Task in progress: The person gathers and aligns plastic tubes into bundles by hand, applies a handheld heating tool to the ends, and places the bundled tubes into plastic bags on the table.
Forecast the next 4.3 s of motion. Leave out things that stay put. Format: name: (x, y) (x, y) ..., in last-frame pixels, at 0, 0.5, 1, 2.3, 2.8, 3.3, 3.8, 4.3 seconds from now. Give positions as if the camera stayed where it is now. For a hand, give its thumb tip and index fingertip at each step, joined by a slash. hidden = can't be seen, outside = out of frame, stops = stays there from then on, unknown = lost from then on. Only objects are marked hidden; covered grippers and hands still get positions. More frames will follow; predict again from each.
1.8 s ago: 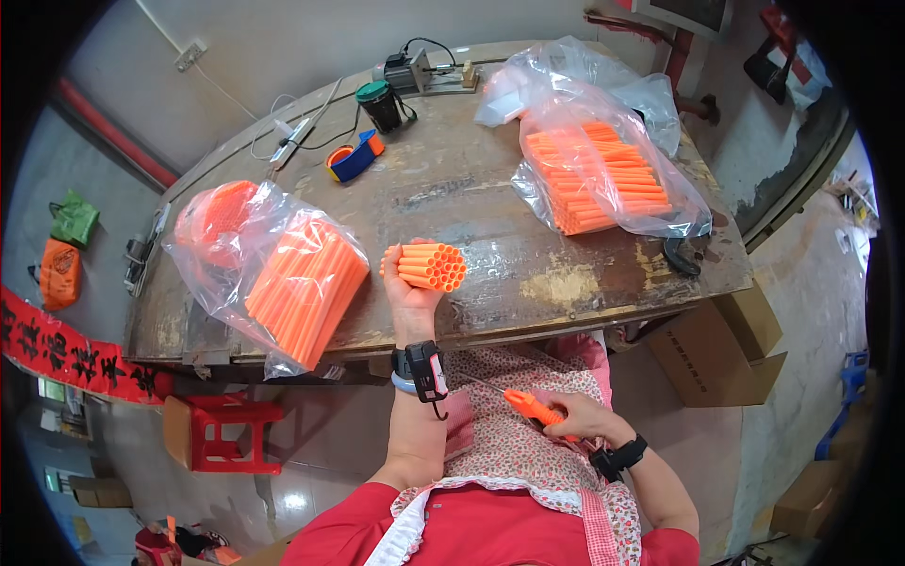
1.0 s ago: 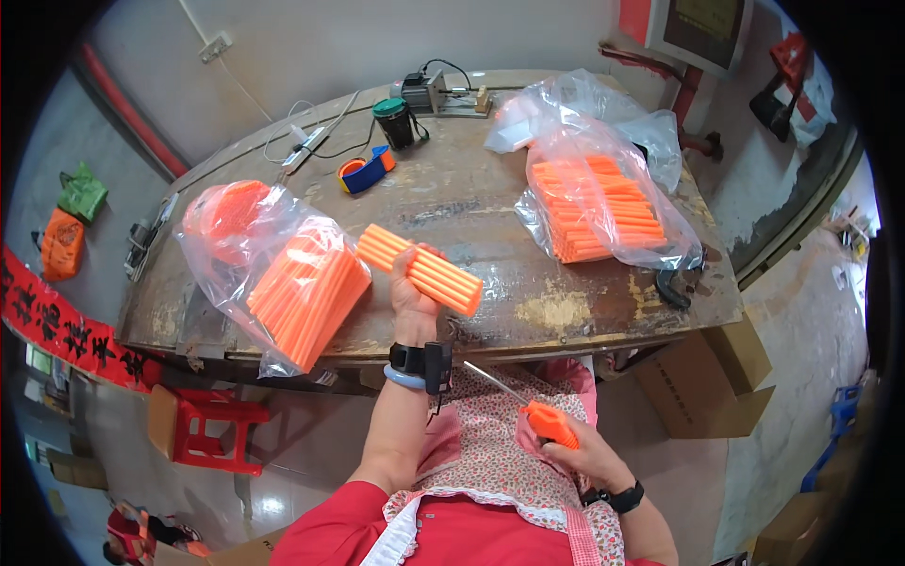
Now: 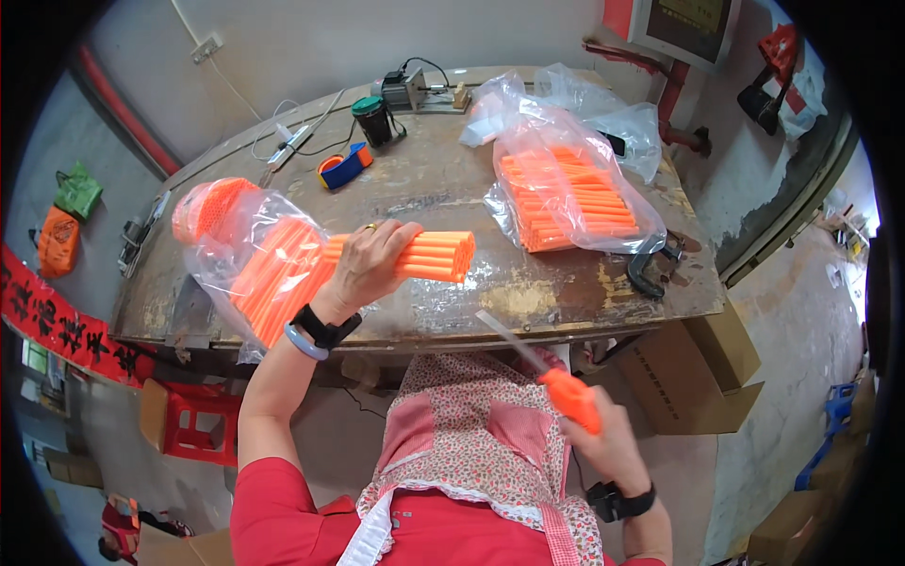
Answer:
bundle of orange plastic tubes: (409, 253) (433, 402) (429, 404) stops
orange handheld tool with metal nozzle: (568, 396) (476, 354) stops
left hand: (409, 257)/(419, 230) (443, 439)/(440, 402) (429, 438)/(428, 410) (421, 417)/(418, 398) (424, 418)/(421, 397) (423, 418)/(425, 397) (424, 418)/(429, 394) (423, 420)/(433, 394)
right hand: (561, 421)/(575, 404) (429, 421)/(424, 380) (433, 413)/(422, 382) (434, 385)/(431, 377) (433, 381)/(430, 378) (434, 385)/(428, 383) (437, 383)/(430, 379) (435, 394)/(428, 386)

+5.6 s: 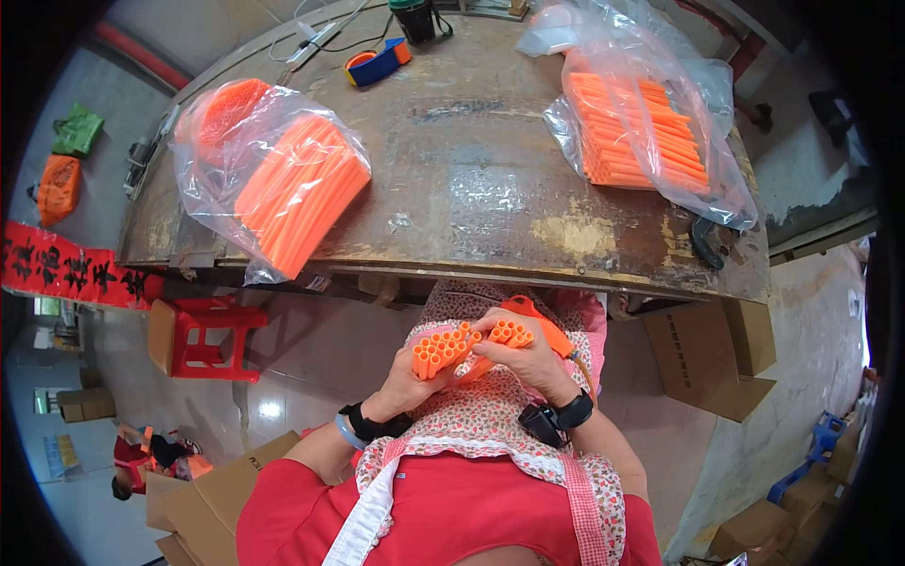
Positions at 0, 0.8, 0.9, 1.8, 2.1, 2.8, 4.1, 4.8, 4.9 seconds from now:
right hand: (478, 347)/(471, 336) (466, 347)/(454, 307) (464, 348)/(455, 303) (473, 337)/(469, 326) (477, 333)/(472, 319) (496, 323)/(480, 317) (475, 355)/(460, 311) (469, 357)/(460, 310) (458, 356)/(453, 306)

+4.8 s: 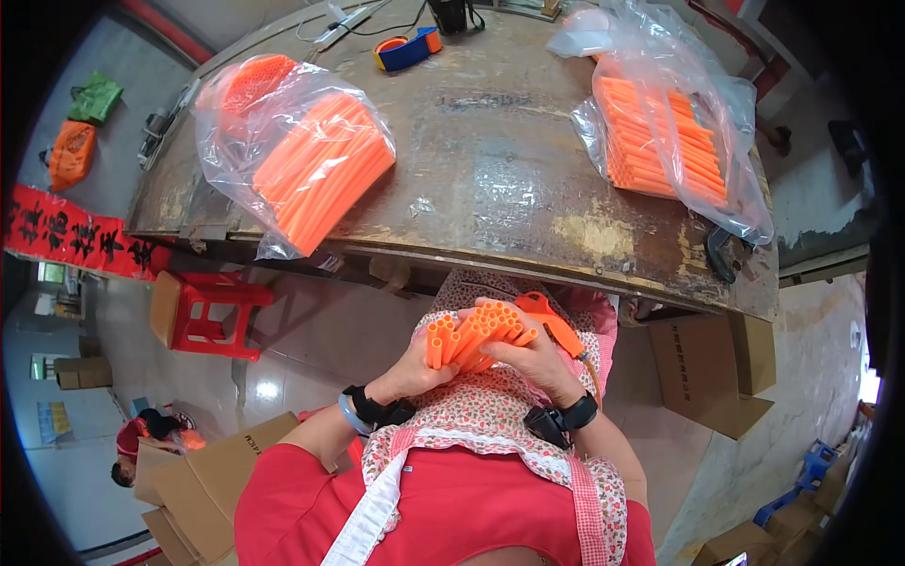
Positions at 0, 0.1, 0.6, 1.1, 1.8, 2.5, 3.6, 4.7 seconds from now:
bundle of orange plastic tubes: (472, 337) (475, 329) (481, 332) (490, 323) (492, 324) (478, 308) (467, 121) (202, 165)
orange handheld tool with metal nozzle: (549, 318) (549, 318) (549, 318) (549, 318) (549, 318) (549, 318) (633, 358) (530, 317)
left hand: (462, 364)/(472, 329) (471, 363)/(477, 326) (479, 368)/(483, 331) (487, 360)/(472, 309) (486, 363)/(477, 319) (486, 352)/(485, 315) (462, 127)/(484, 106) (212, 158)/(215, 145)
right hand: (483, 347)/(477, 300) (471, 346)/(470, 295) (475, 344)/(474, 307) (533, 308)/(484, 278) (550, 284)/(482, 281) (527, 286)/(517, 269) (611, 393)/(612, 366) (292, 116)/(265, 90)

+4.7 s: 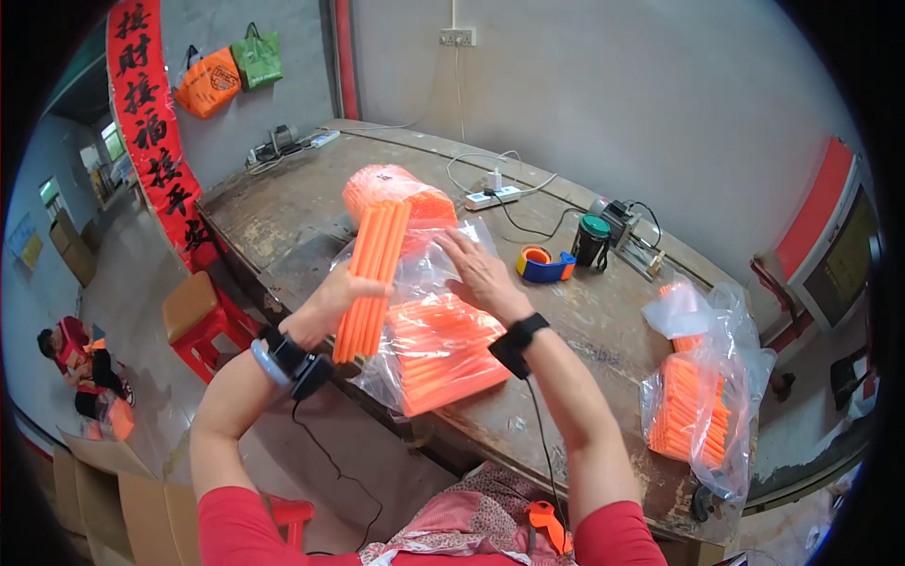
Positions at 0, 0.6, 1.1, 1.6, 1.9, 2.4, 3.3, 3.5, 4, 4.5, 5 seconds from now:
bundle of orange plastic tubes: (372, 280) (401, 134) (422, 313) hidden hidden hidden hidden hidden hidden hidden hidden
orange handheld tool with metal nozzle: (547, 524) (547, 524) (547, 524) (547, 524) (547, 514) (533, 522) (558, 557) (565, 562) outside outside (624, 493)
bundle of orange plastic tubes: hidden hidden hidden hidden hidden hidden (717, 377) (762, 373) (666, 393) (644, 482) outside
clear plastic bag of orange tubes: (431, 325) (435, 323) (437, 329) (447, 334) (469, 343) (463, 338) stops
left hand: (391, 287)/(390, 269) (429, 138)/(424, 125) (388, 342)/(403, 319) (461, 346)/(467, 314) (455, 316)/(441, 306) (693, 418)/(694, 414) (706, 387)/(725, 363) (752, 381)/(778, 363) (666, 410)/(693, 419) (652, 499)/(670, 473) outside
right hand: (451, 282)/(443, 241) (469, 286)/(469, 281) (541, 330)/(546, 330) (542, 393)/(545, 384) (525, 535)/(531, 527) (535, 534)/(542, 529) outside/(555, 543) outside/(564, 553) outside outside (614, 522)/(613, 511)

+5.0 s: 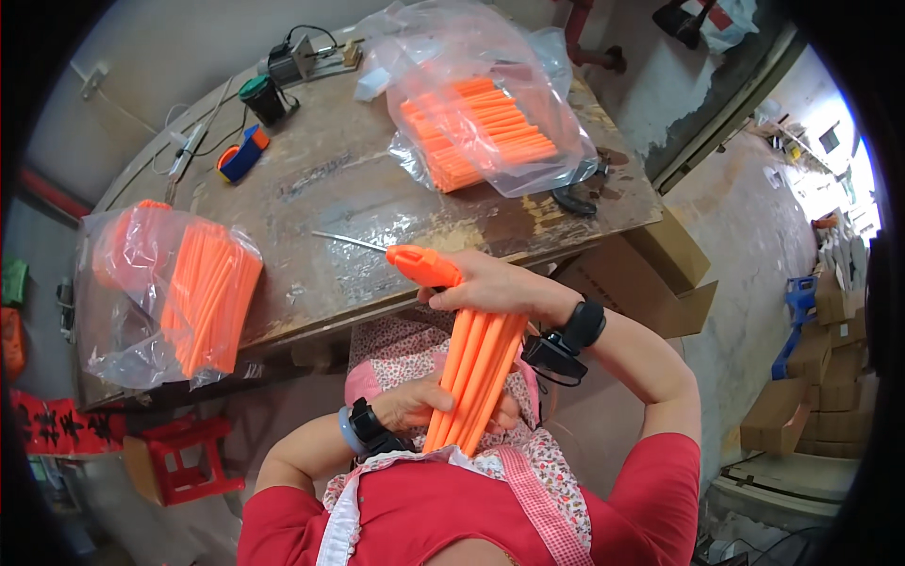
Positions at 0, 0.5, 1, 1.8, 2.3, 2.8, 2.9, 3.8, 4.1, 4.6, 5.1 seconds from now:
orange handheld tool with metal nozzle: (423, 266) (498, 269) (508, 327) (492, 334) (482, 299) (504, 301) (494, 317) (524, 317) (522, 311) (470, 323) (470, 323)
bundle of orange plastic tubes: (478, 368) (340, 255) (309, 214) (312, 215) (308, 213) (315, 214) (317, 214) (315, 219) (313, 222) (455, 330) (512, 329)
single orange plastic tube: hidden hidden hidden hidden hidden (317, 91) (317, 91) (317, 91) (317, 91) (317, 91) (345, 97)
left hand: (463, 395)/(510, 370) (342, 242)/(348, 211) (283, 192)/(293, 187) (277, 194)/(285, 194) (275, 194)/(283, 194) (279, 192)/(292, 192) (283, 191)/(295, 194) (319, 222)/(320, 188) (317, 223)/(320, 193) (489, 339)/(483, 324) (371, 121)/(374, 120)
right hand: (433, 305)/(429, 293) (492, 305)/(481, 272) (502, 348)/(496, 319) (504, 344)/(494, 314) (491, 317)/(478, 287) (504, 331)/(492, 298) (503, 331)/(492, 301) (522, 339)/(513, 311) (520, 335)/(507, 306) (475, 264)/(456, 226) (545, 285)/(532, 257)

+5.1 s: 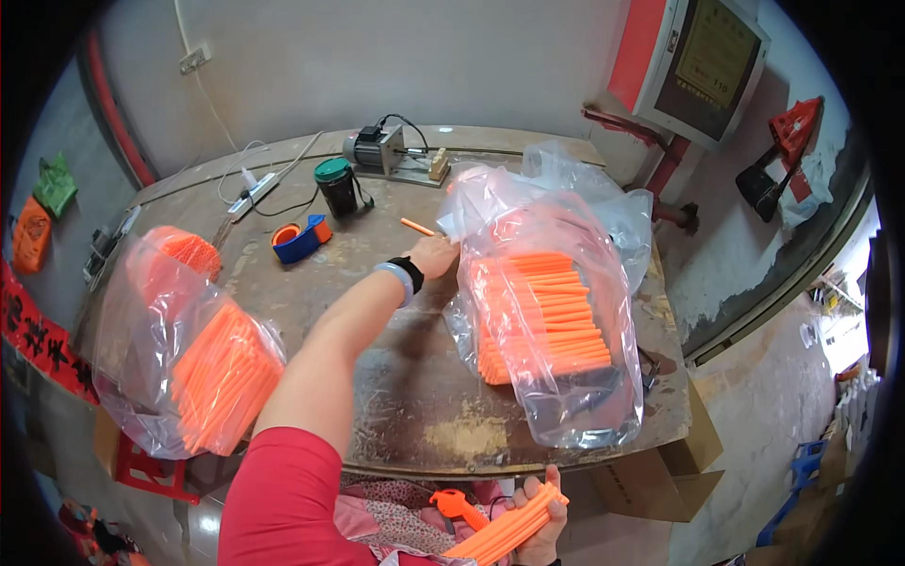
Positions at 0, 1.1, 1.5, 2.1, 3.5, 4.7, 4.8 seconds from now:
bundle of orange plastic tubes: (506, 529) (398, 524) (399, 542) (419, 533) (389, 522) (440, 524) (439, 523)
left hand: (445, 257)/(449, 254) (411, 546)/(414, 496) (405, 565)/(412, 533) (418, 555)/(418, 520) (397, 535)/(431, 498) (418, 544)/(423, 506) (418, 541)/(422, 505)
right hand: (551, 503)/(551, 467) (390, 511)/(410, 451) (387, 561)/(384, 491) (420, 554)/(401, 494) (395, 492)/(434, 436) outside/(445, 527) outside/(445, 526)

